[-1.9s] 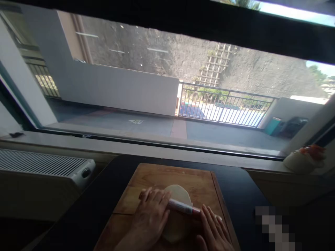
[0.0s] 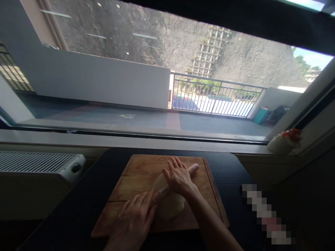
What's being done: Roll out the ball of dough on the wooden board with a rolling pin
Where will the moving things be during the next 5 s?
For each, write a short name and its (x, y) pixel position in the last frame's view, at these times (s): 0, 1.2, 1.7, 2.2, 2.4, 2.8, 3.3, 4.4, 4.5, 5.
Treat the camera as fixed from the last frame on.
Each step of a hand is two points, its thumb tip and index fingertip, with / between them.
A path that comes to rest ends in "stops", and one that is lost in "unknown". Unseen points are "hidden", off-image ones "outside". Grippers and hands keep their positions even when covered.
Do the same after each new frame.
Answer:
wooden rolling pin: (165, 190) (209, 190) (207, 183) (203, 177) (163, 180) (158, 180) (158, 182) (171, 190) (171, 189) (167, 187)
flattened round of dough: (169, 197) (169, 197) (173, 198) (170, 190) stops
left hand: (154, 205)/(156, 191) (167, 170)/(163, 174) (183, 183)/(178, 179) (152, 182)/(152, 181) (149, 188)/(153, 179) (151, 192)/(152, 184) (149, 200)/(152, 186) (154, 212)/(163, 195) (155, 209)/(162, 193) (146, 215)/(160, 194)
right hand: (164, 171)/(168, 162) (218, 199)/(210, 186) (217, 191)/(210, 179) (212, 184)/(205, 175) (185, 176)/(175, 174) (156, 161)/(155, 160) (158, 165)/(158, 160) (179, 182)/(177, 169) (180, 183)/(179, 169) (174, 175)/(173, 165)

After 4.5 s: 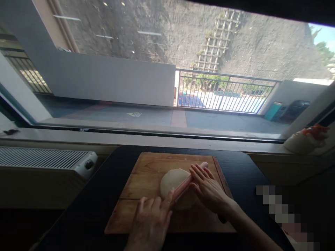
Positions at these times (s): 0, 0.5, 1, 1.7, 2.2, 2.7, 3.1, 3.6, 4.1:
wooden rolling pin: (181, 189) (177, 187) (166, 175) (168, 176) (169, 178) (183, 193) (169, 177) (176, 171) (179, 161)
left hand: (165, 209)/(172, 192) (156, 215)/(170, 194) (153, 192)/(157, 177) (156, 189)/(160, 175) (160, 192)/(162, 178) (163, 206)/(171, 189) (160, 191)/(163, 177) (167, 172)/(166, 169) (170, 162)/(171, 160)
right hand: (190, 183)/(188, 169) (183, 175)/(181, 164) (171, 158)/(171, 155) (171, 161)/(171, 157) (176, 167)/(176, 161) (197, 205)/(198, 183) (175, 162)/(173, 162) (187, 163)/(186, 164) (189, 166)/(187, 162)

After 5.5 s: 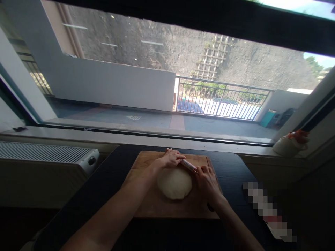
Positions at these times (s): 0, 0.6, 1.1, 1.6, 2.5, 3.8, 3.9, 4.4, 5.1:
wooden rolling pin: (189, 166) (161, 167) (156, 166) (154, 178) (156, 180) (171, 161) (186, 165) (192, 173) (203, 183)
right hand: (197, 174)/(194, 172) (169, 157)/(169, 160) (163, 155)/(166, 160) (153, 159)/(159, 163) (144, 162)/(152, 168) (182, 157)/(184, 164) (195, 165)/(196, 170) (197, 188)/(196, 181) (220, 199)/(211, 187)

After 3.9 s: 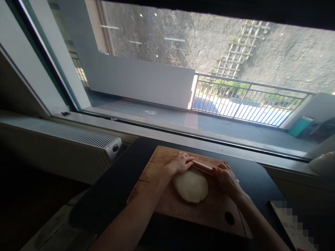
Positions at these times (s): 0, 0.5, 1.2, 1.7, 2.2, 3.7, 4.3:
wooden rolling pin: (203, 167) (210, 178) (222, 191) (249, 211) (200, 206) (199, 198) (211, 197)
right hand: (214, 169)/(213, 175) (215, 195)/(213, 187) (242, 213)/(231, 197) (283, 245)/(267, 224) (218, 195)/(214, 198) (209, 169)/(213, 179) (204, 160)/(211, 168)

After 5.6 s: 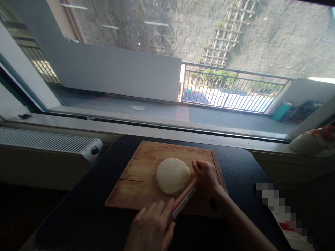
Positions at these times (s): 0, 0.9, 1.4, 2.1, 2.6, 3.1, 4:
wooden rolling pin: (183, 200) (167, 187) (162, 198) (145, 170) (149, 170) (157, 153) (182, 158)
left hand: (171, 219)/(177, 199) (147, 199)/(154, 186) (144, 194)/(152, 182) (133, 187)/(133, 176) (141, 180)/(143, 168) (151, 166)/(152, 158) (173, 152)/(177, 149)
right hand: (194, 161)/(198, 172) (194, 181)/(194, 189) (185, 187)/(187, 193) (149, 141)/(152, 144) (152, 147)/(157, 151) (163, 139)/(166, 145) (194, 154)/(193, 158)

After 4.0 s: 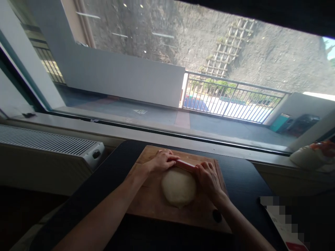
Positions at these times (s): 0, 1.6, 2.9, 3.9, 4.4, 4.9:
wooden rolling pin: (185, 165) (193, 186) (178, 206) (183, 196) (183, 198) (183, 195)
flattened round of dough: (179, 187) (179, 187) (179, 187) (178, 179) (182, 172) (187, 163)
left hand: (177, 158)/(180, 156) (187, 176)/(188, 172) (157, 210)/(162, 194) (176, 159)/(165, 164) unknown
right hand: (197, 162)/(197, 165) (213, 203)/(205, 196) (198, 204)/(192, 193) (202, 200)/(195, 191) stops

